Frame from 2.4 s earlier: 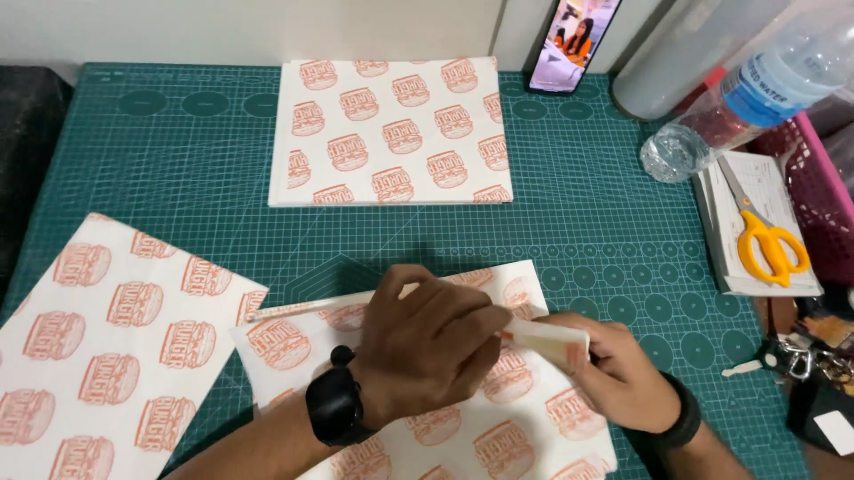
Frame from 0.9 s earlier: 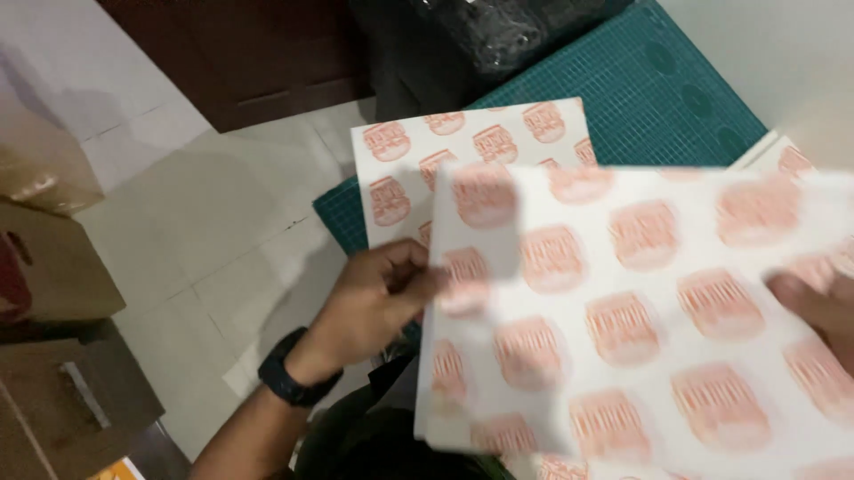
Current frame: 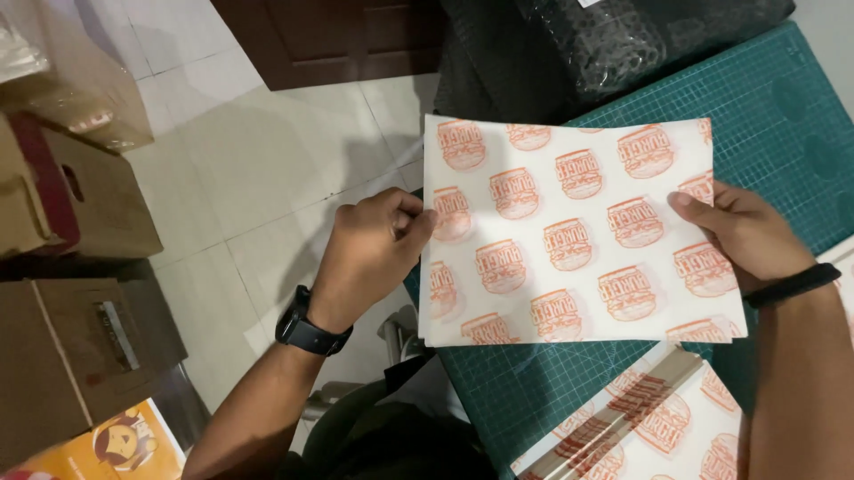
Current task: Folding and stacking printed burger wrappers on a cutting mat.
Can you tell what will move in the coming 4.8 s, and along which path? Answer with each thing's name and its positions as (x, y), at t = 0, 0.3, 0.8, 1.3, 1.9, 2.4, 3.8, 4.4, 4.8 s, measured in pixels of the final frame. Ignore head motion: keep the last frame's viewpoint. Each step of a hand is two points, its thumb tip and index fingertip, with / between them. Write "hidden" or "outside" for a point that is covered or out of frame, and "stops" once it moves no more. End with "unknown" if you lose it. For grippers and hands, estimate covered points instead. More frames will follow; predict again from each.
bundle of burger-print wrappers: (574, 232) (574, 233) (570, 233) (568, 233) (588, 223) (819, 133) (839, 203) (828, 209) (785, 220)
left hand: (429, 213)/(422, 225) (454, 232)/(422, 230) (437, 224)/(418, 221) (449, 151)/(411, 174) (485, 166)/(448, 164) (633, 121)/(577, 101) (690, 139)/(673, 86) (696, 134)/(671, 99) (626, 147)/(620, 128)
right hand: (673, 200)/(647, 196) (682, 188)/(659, 188) (673, 191)/(676, 190) (672, 191)/(675, 187) (723, 186)/(718, 190) outside outside outside outside

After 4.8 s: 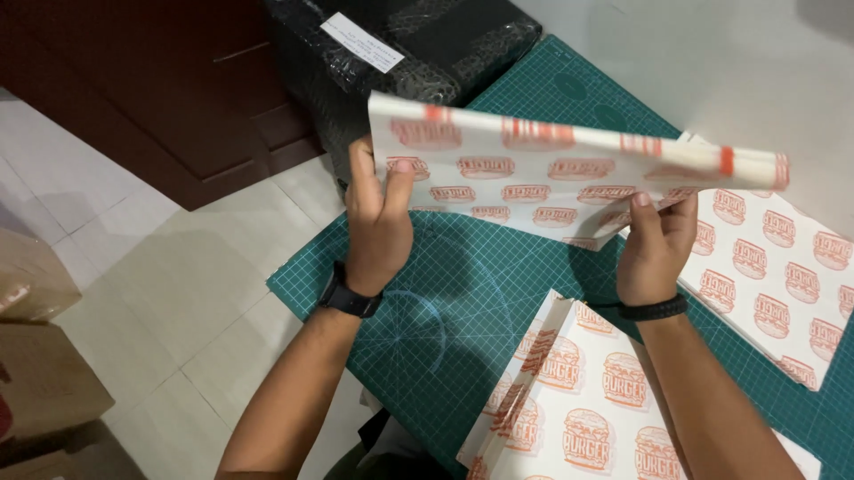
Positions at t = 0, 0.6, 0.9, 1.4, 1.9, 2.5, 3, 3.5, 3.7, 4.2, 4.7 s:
bundle of burger-print wrappers: (547, 173) (555, 151) (581, 130) (565, 141) (556, 139) (565, 143) (558, 143) (565, 146) (563, 147) (629, 113) (847, 229)
left hand: (402, 163)/(400, 151) (408, 139)/(407, 129) (426, 155)/(418, 138) (428, 164)/(419, 144) (427, 161)/(421, 145) (429, 158)/(426, 148) (420, 164)/(422, 160) (425, 164)/(422, 160) (427, 173)/(411, 155) (452, 131)/(420, 112) (730, 110)/(759, 66)
right hand: (641, 197)/(665, 172) (642, 179)/(658, 185) (674, 181)/(699, 177) (646, 193)/(682, 178) (633, 201)/(671, 186) (631, 196)/(680, 172) (635, 204)/(672, 180) (636, 199)/(676, 176) (641, 202)/(669, 194) (778, 183)/(796, 183) outside

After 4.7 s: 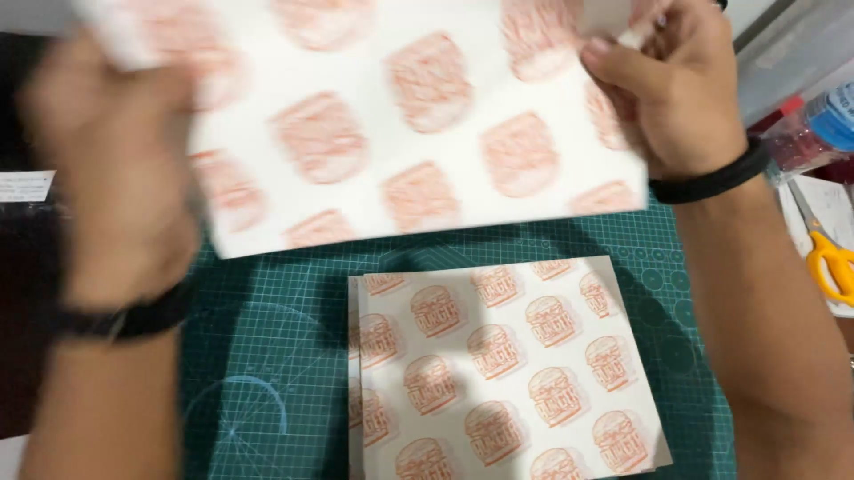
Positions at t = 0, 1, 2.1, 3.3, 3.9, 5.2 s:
bundle of burger-print wrappers: (414, 107) (497, 107) (484, 118) (481, 117) stops
left hand: (219, 83)/(204, 32) (383, 106)/(391, 106) (380, 101)/(374, 101) (408, 179)/(404, 179) stops
right hand: (590, 61)/(650, 46) (581, 122)/(579, 103) (561, 124)/(573, 115) (560, 123)/(575, 117) (599, 100)/(616, 84) (539, 192)/(544, 184)

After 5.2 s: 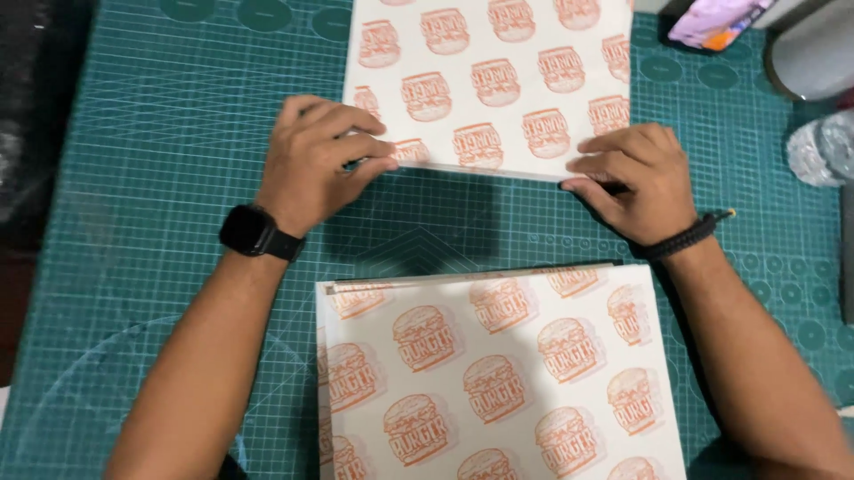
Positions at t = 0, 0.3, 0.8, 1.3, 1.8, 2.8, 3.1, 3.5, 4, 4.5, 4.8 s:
left hand: (393, 161)/(386, 157) (392, 161)/(384, 155) (393, 161)/(388, 157) (394, 162)/(390, 153) (305, 89)/(315, 79) (341, 91)/(297, 113) (345, 90)/(337, 95) (395, 142)/(392, 139) (394, 151)/(391, 153) (397, 108)/(394, 114) (338, 66)/(329, 94)
right hand: (565, 177)/(573, 167) (561, 183)/(575, 172) (567, 176)/(574, 168) (567, 177)/(575, 170) (565, 184)/(574, 172) (562, 182)/(572, 171) (563, 182)/(574, 170) (565, 182)/(574, 171) (571, 178)/(576, 172) (677, 139)/(660, 149) (818, 177)/(792, 185)

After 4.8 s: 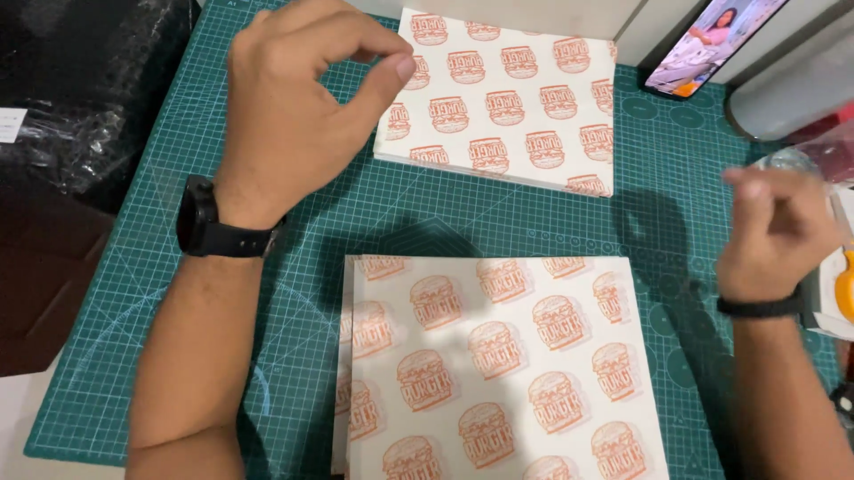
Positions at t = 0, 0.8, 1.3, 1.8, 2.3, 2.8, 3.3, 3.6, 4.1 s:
left hand: (408, 55)/(400, 73) (355, 124)/(362, 114) (358, 139)/(375, 128) (380, 155)/(378, 127) (383, 156)/(377, 124) (359, 146)/(367, 111) (596, 267)/(606, 255) (593, 281)/(596, 252) (593, 284)/(588, 258)
right hand: (750, 176)/(734, 186) (590, 191)/(615, 160) (587, 202)/(608, 171) (588, 203)/(608, 171) (591, 197)/(608, 171) (639, 183)/(658, 156) (634, 277)/(638, 253) (632, 288)/(631, 273) (641, 283)/(646, 259)

